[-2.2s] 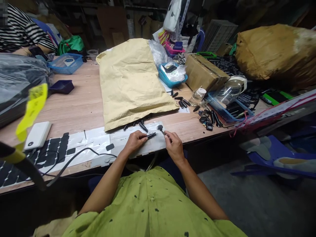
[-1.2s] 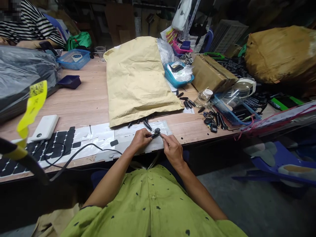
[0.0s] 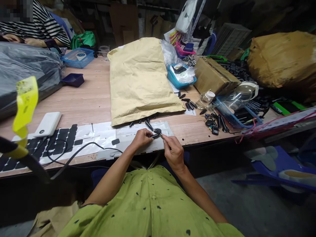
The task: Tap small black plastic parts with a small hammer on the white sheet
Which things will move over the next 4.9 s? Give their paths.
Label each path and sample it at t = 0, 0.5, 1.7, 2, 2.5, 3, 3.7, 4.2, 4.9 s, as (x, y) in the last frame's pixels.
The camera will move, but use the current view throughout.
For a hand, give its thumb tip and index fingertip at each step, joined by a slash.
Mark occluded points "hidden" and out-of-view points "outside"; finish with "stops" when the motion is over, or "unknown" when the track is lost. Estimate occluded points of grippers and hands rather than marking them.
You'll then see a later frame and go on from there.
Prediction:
small hammer: (161, 136) (163, 136) (175, 129) stops
small black plastic part: (155, 136) (156, 136) (153, 131) (153, 133) (153, 135) (153, 135) (153, 139) (150, 142) (150, 141)
left hand: (150, 139)/(153, 137) (151, 139)/(154, 137) (153, 135)/(151, 136) (153, 138)/(154, 137) (153, 140)/(156, 138) (153, 140)/(155, 138) (150, 142)/(154, 140) (150, 144)/(148, 145) (151, 145)/(153, 143)
right hand: (165, 140)/(158, 135) (166, 140)/(160, 135) (178, 133)/(174, 129) stops

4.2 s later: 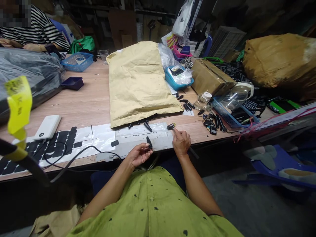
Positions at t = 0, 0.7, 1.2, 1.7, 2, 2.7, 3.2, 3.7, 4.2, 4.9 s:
small hammer: (174, 130) (174, 130) (174, 131) (174, 130) (174, 130) (174, 130) (161, 136) (158, 136) stops
small black plastic part: (149, 143) (149, 142) (147, 142) (150, 140) (151, 140) (153, 135) stops
left hand: (150, 146)/(147, 146) (151, 146)/(152, 145) (149, 146)/(149, 144) (151, 144)/(154, 142) (152, 144)/(154, 142) (147, 137)/(149, 136) (149, 137)/(152, 132) (148, 137)/(153, 131) (148, 136)/(152, 135) (148, 136)/(152, 135)
right hand: (176, 135)/(173, 129) (176, 135)/(173, 130) (176, 135)/(173, 129) (176, 135)/(173, 129) (176, 135)/(173, 129) (176, 134)/(173, 129) (165, 140)/(159, 135) (162, 141)/(156, 136) stops

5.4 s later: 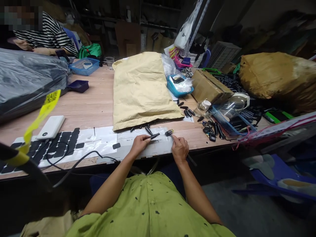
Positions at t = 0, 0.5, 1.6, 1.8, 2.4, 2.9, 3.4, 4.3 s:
small hammer: (172, 136) (172, 136) (170, 136) (170, 137) (170, 136) (170, 136) (171, 136) (165, 139)
small black plastic part: (149, 131) (149, 131) (147, 130) (147, 130) (151, 135) (152, 138) (152, 139) (154, 139)
left hand: (150, 139)/(151, 139) (149, 144)/(147, 144) (150, 131)/(145, 134) (146, 134)/(145, 135) (152, 136)/(149, 140) (148, 137)/(150, 137) (151, 141)/(151, 138) (152, 141)/(154, 140)
right hand: (175, 140)/(171, 136) (175, 140)/(171, 136) (173, 141)/(169, 136) (172, 141)/(169, 136) (172, 141)/(169, 135) (173, 141)/(169, 135) (174, 140)/(170, 135) (167, 143)/(162, 138)

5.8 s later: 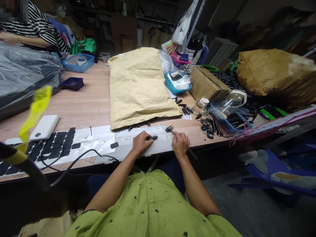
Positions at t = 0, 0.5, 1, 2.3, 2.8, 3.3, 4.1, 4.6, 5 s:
small hammer: (173, 132) (173, 133) (172, 133) (171, 133) (162, 137) (161, 138) (174, 131) stops
small black plastic part: (152, 138) (147, 165) hidden hidden hidden hidden hidden hidden hidden
small black plastic part: (130, 128) (130, 128) (129, 128) (150, 138) (151, 138) (151, 139) (152, 138) (150, 153) hidden
left hand: (151, 140)/(152, 138) (147, 167)/(149, 164) (134, 131)/(132, 127) (148, 140)/(148, 138) (149, 140)/(150, 139) (150, 141)/(151, 139) (151, 141)/(151, 140) (148, 158)/(149, 154) (146, 169)/(147, 164)
right hand: (175, 136)/(172, 132) (175, 137)/(172, 132) (175, 137)/(172, 132) (174, 137)/(171, 132) (166, 141)/(160, 136) (164, 142)/(158, 137) (176, 134)/(172, 130) stops

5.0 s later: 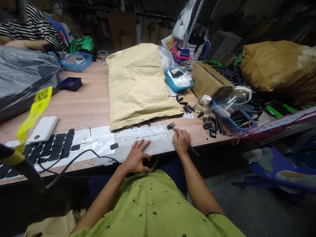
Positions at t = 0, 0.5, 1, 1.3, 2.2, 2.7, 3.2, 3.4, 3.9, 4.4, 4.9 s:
small hammer: (174, 130) (173, 130) (172, 130) (172, 130) (160, 137) (158, 139) (176, 128) (175, 128) stops
small black plastic part: (139, 125) (138, 124) (146, 136) (151, 137) (151, 137) (153, 137) (153, 138) (154, 142) (148, 165) hidden hidden
left hand: (147, 169)/(148, 163) (139, 125)/(137, 124) (144, 139)/(144, 137) (149, 139)/(150, 137) (151, 139)/(152, 137) (151, 139)/(153, 138) (151, 142)/(152, 139) (150, 145)/(152, 142) (142, 167)/(147, 165) (148, 125)/(145, 129) (146, 132)/(145, 133)
right hand: (177, 134)/(174, 129) (175, 134)/(172, 129) (175, 134)/(172, 129) (175, 134)/(172, 129) (165, 141)/(159, 137) (162, 142)/(156, 138) (178, 132)/(175, 128) (177, 132)/(175, 127) stops

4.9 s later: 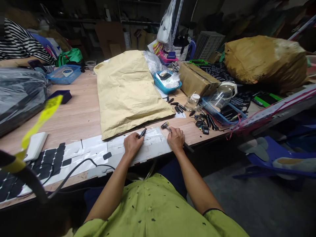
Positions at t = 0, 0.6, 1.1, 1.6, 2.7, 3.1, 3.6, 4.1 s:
small hammer: (168, 129) (169, 129) (169, 129) (169, 129) (170, 129) (162, 139) stops
small black plastic part: (143, 133) (147, 141) (148, 142) (149, 142) stops
left hand: (141, 137)/(141, 138) (145, 145)/(144, 142) (145, 145)/(146, 142) (146, 145)/(147, 142) (148, 143)/(148, 142) (148, 144)/(149, 142) stops
right hand: (171, 133)/(168, 128) (171, 133)/(169, 128) (171, 133)/(169, 128) (171, 132)/(169, 128) (172, 133)/(169, 128) (166, 142)/(160, 138) (165, 144)/(159, 140) (165, 145)/(158, 141)

